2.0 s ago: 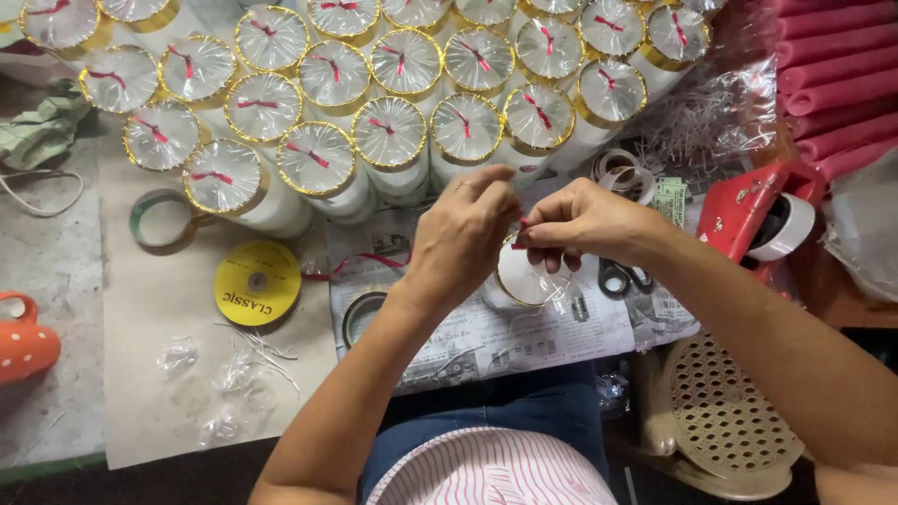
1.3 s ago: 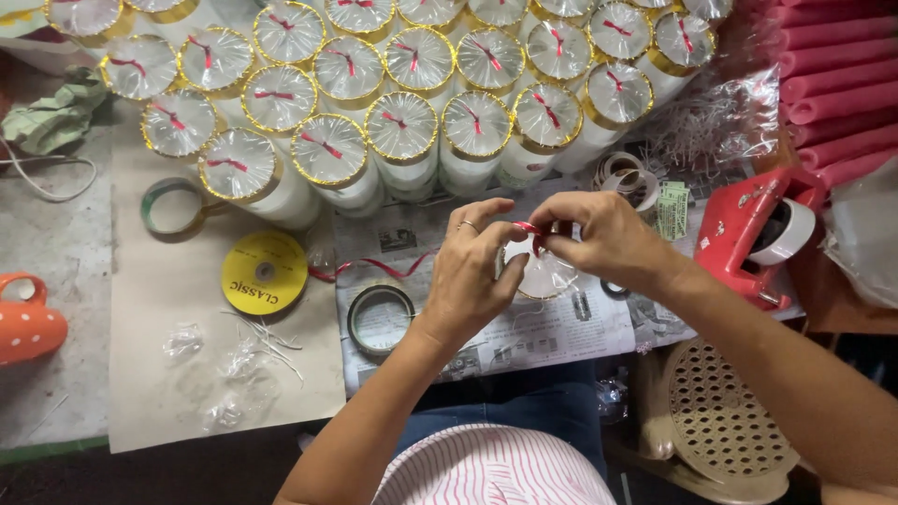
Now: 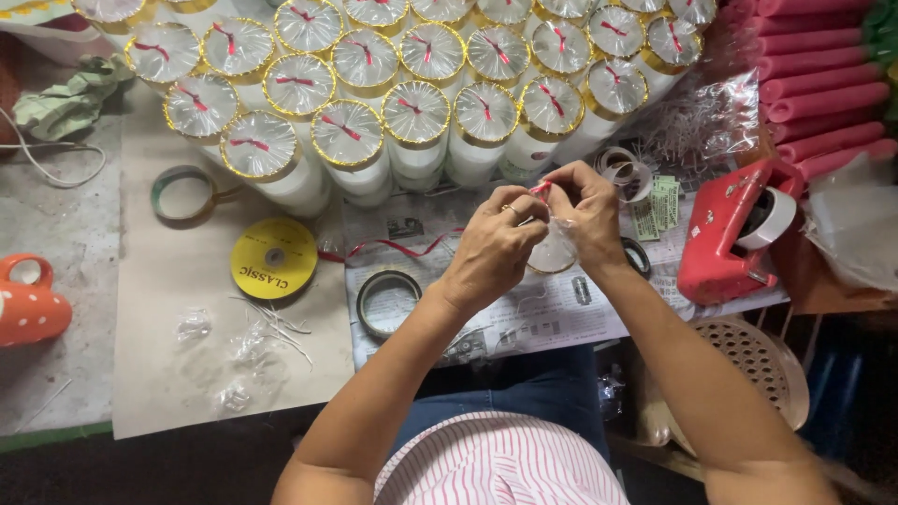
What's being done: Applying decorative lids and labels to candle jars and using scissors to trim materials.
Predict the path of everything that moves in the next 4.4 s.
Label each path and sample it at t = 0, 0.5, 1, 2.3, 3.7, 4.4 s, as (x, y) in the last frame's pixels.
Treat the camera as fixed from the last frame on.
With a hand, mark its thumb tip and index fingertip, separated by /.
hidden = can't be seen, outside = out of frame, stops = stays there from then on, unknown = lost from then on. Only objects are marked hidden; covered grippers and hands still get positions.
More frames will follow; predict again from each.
black-handled scissors: (631, 255) (631, 255) (607, 243) (554, 271) (617, 245) (576, 245)
red ribbon: (403, 248) (441, 225) (408, 250) (391, 248) (399, 258) (399, 258)
left hand: (543, 229)/(541, 243) (546, 241)/(540, 256) (562, 284)/(577, 193) (516, 218)/(514, 222) (588, 211)/(586, 213) (466, 391)/(482, 349)
right hand: (546, 188)/(541, 182) (546, 182)/(546, 178) (615, 267)/(617, 247) (562, 293)/(547, 290) (636, 274)/(612, 230) (581, 290)/(597, 206)

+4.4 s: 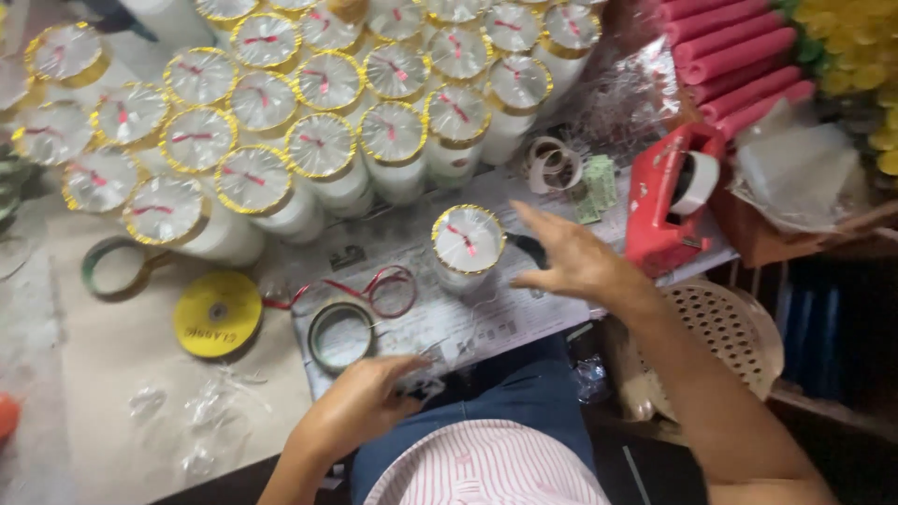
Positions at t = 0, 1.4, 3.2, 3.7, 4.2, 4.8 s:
candle jar with gold-rimmed cellophane lid: (466, 247) (81, 309) (1, 175) stops
open glass jar with white candle: hidden hidden outside (210, 40) (330, 131) (463, 253)
left hand: (417, 409)/(430, 364) (137, 301)/(16, 317) outside unknown
right hand: (515, 287)/(515, 201) (448, 302)/(437, 222) unknown

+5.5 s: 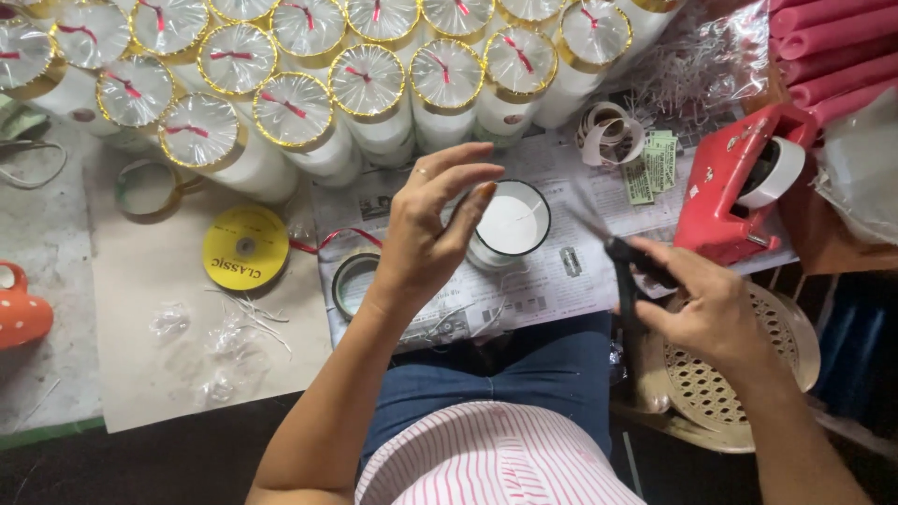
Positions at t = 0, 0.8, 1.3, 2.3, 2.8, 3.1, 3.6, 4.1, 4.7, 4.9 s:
black-handled scissors: (623, 258) (574, 251) (668, 262) (613, 237) (619, 242) stops
green printed label: hidden hidden hidden hidden (646, 177) (647, 179) (645, 176) (646, 205) (593, 283) (605, 298)
left hand: (492, 191)/(503, 172) (537, 206)/(526, 213) (425, 275)/(417, 269) (496, 270)/(454, 195) (482, 279)/(458, 206) (481, 280)/(461, 209) (451, 295)/(436, 246) (546, 338)/(546, 312) (586, 291)/(581, 289) (513, 294)/(489, 277)
right hand: (631, 307)/(628, 244) (602, 288)/(593, 235) (687, 301)/(673, 246) (624, 264)/(630, 229) (635, 200)/(655, 195) (630, 200)/(650, 197) (631, 194)/(643, 196) (640, 228)/(636, 225) (610, 285)/(607, 281) (629, 296)/(630, 293)

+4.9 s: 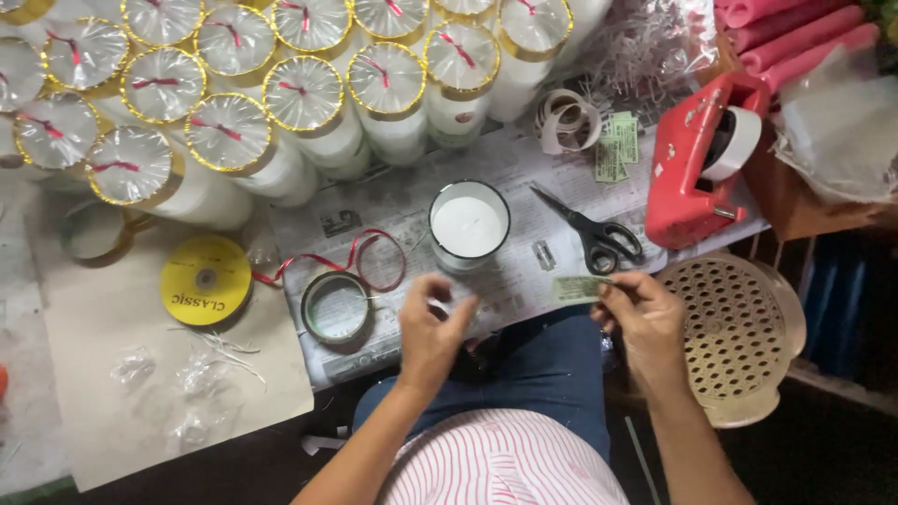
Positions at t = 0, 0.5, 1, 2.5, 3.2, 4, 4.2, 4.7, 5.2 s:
open glass jar with white candle: (467, 226) (479, 230) (483, 237) (460, 238) (476, 238) (473, 240) (480, 228) (458, 246) (450, 239)
green printed label: (579, 289) (574, 284) (489, 278) (470, 282) (485, 282) (480, 283) (498, 272) (493, 269) (500, 262)
left hand: (484, 297)/(458, 282) (490, 262)/(475, 217) (472, 282)/(472, 214) (478, 288)/(455, 238) (491, 294)/(457, 232) (480, 294)/(460, 238) (484, 275)/(466, 229) (476, 292)/(445, 238) (499, 295)/(464, 234)
right hand: (603, 284)/(605, 281) (598, 285)/(589, 272) (513, 279)/(523, 281) (717, 233)/(720, 232) (534, 280)/(553, 289) (533, 281)/(538, 231) (488, 319)/(522, 220) (681, 208)/(672, 188) (734, 194)/(735, 191)

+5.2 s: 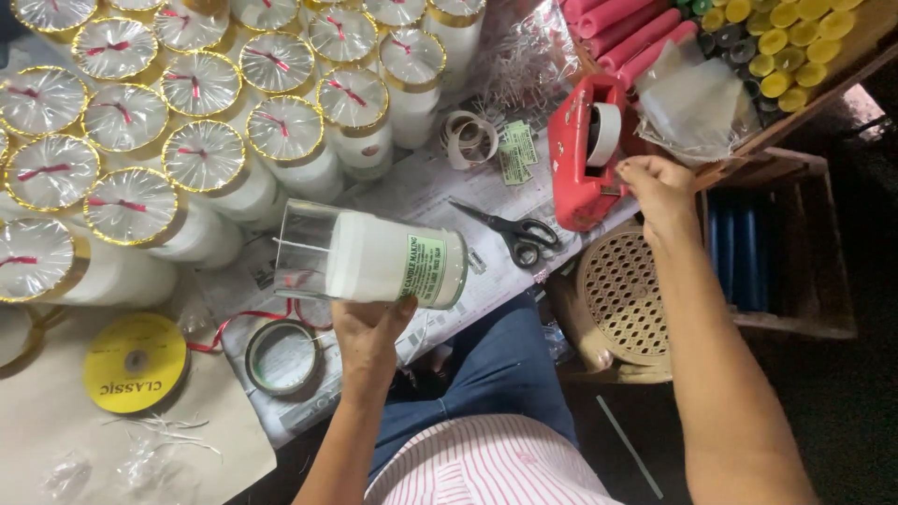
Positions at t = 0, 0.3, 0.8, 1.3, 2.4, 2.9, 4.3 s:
open glass jar with white candle: (376, 258) (377, 250) (379, 258) (368, 278) (399, 230) stops
green printed label: (424, 268) (424, 257) (441, 252) (438, 249) hidden hidden hidden
left hand: (428, 298)/(387, 250) (431, 288)/(383, 239) (444, 287)/(395, 241) (431, 297)/(343, 263) (417, 270)/(379, 205) (422, 337)/(423, 321) (493, 199)/(485, 186)
right hand: (619, 170)/(619, 167) (601, 212)/(603, 212) (478, 282)/(470, 297) (444, 274)/(450, 298) (497, 230)/(496, 230) (498, 157)/(499, 154) (495, 176)/(487, 172)

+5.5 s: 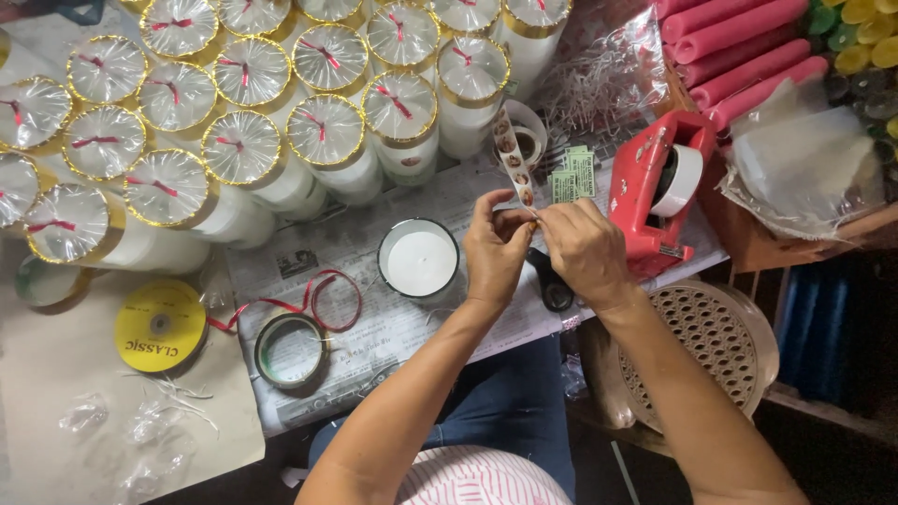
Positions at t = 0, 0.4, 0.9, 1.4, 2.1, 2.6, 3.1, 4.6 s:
open glass jar with white candle: (418, 261) (418, 261) (418, 261) (418, 261) (438, 269) (427, 313) (433, 307) (410, 260)
green printed label: hidden hidden hidden hidden (439, 311) (434, 347) (439, 340) hidden
small round picture sticker: hidden hidden (548, 252) (512, 318) (483, 302) (443, 292) (440, 294) hidden
gold tape roll with green core: (290, 352) (290, 352) (290, 352) (290, 352) (290, 352) (290, 352) (290, 352) (325, 380)
left hand: (532, 225)/(512, 191) (532, 218)/(511, 191) (544, 281)/(548, 249) (498, 343)/(512, 307) (427, 244)/(436, 228) (400, 258)/(441, 274) (406, 259)/(440, 269) (291, 400)/(308, 381)
right hand: (542, 219)/(540, 218) (589, 189)/(583, 186) (556, 268)/(549, 259) (523, 320)/(523, 316) (498, 305)/(497, 301) (455, 288)/(455, 289) (439, 294)/(448, 290) (453, 326)/(460, 296)

